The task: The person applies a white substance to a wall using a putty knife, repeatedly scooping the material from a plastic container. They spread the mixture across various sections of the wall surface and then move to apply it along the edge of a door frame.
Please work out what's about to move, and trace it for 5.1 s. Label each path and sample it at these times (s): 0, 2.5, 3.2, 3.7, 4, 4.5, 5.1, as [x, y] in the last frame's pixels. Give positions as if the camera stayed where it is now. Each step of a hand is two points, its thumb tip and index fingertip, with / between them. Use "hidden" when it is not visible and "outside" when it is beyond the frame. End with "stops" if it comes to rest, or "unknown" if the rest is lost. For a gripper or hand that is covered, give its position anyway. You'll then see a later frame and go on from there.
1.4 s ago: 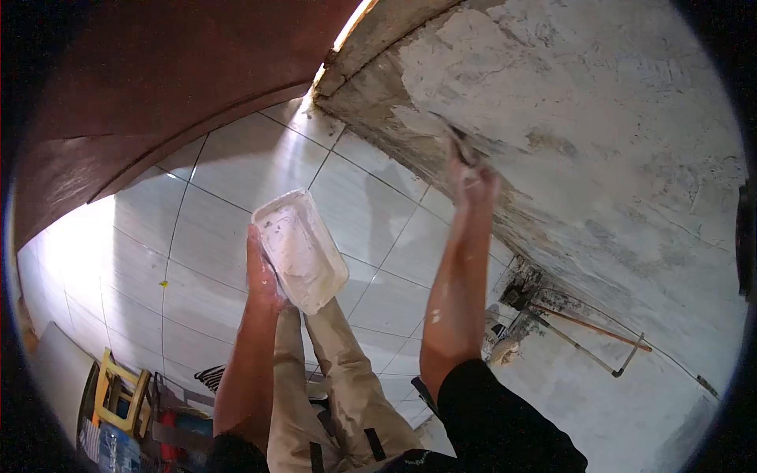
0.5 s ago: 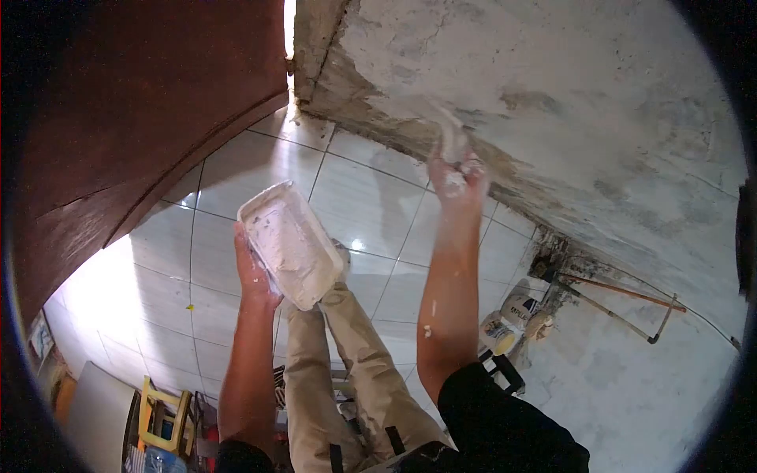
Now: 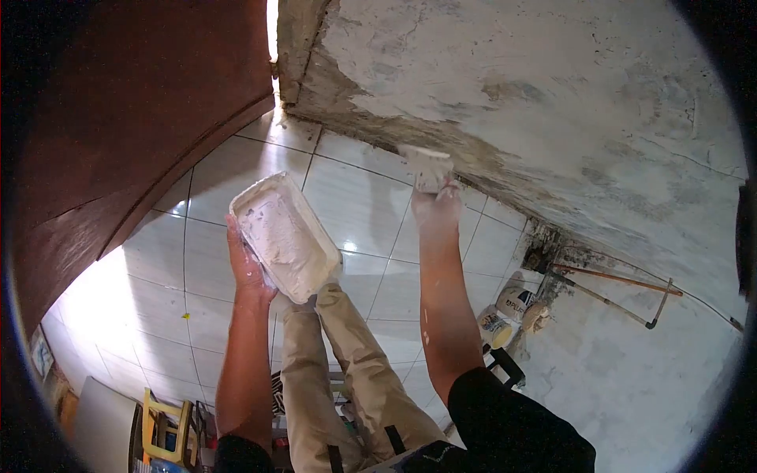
white plastic container of putty: [285, 236] [239, 234] [298, 215] [261, 237] [242, 258] [203, 252] [191, 245]
putty knife: [429, 167] [467, 93] [459, 87] [457, 139] [483, 105] [393, 131] [411, 101]
left hand: [224, 218]/[264, 201] [182, 215]/[214, 193] [230, 178]/[273, 157] [184, 213]/[240, 168] [147, 241]/[218, 188] [175, 192]/[220, 198] [125, 235]/[170, 187]
right hand: [451, 171]/[443, 158] [432, 103]/[450, 99] [446, 91]/[449, 90] [457, 159]/[450, 145] [473, 100]/[474, 101] [383, 134]/[389, 127] [399, 119]/[413, 109]

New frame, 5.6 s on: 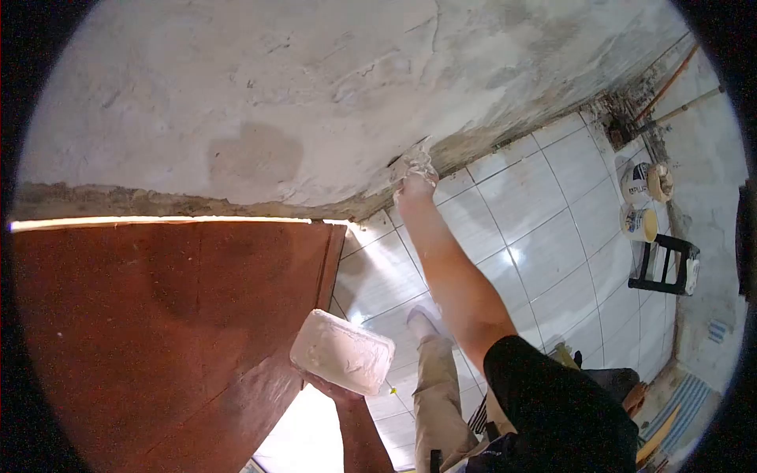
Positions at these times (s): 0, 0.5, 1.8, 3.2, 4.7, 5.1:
white plastic container of putty: [342, 352] [338, 358] [347, 336] [357, 345] [380, 300] [379, 307]
putty knife: [414, 162] [338, 198] [425, 178] [386, 173] [387, 188] [393, 201]
left hand: [308, 356]/[320, 337] [303, 372]/[312, 348] [318, 332]/[338, 324] [317, 365]/[325, 336] [347, 314]/[357, 288] [345, 324]/[355, 298]
right hand: [411, 162]/[412, 155] [350, 219]/[346, 202] [426, 194]/[421, 188] [398, 212]/[386, 196] [387, 207]/[374, 196] [405, 214]/[387, 201]

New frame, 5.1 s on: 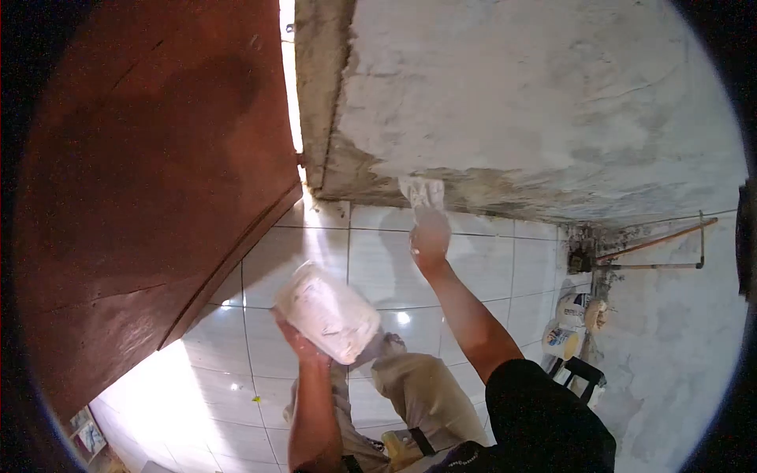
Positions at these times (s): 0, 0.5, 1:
white plastic container of putty: [328, 312] [332, 294] [338, 289]
putty knife: [422, 194] [447, 163] [524, 156]
left hand: [271, 313]/[297, 284] [277, 292]/[305, 268] [286, 282]/[312, 262]
right hand: [424, 217]/[417, 191] [428, 180]/[436, 154] [486, 185]/[503, 155]

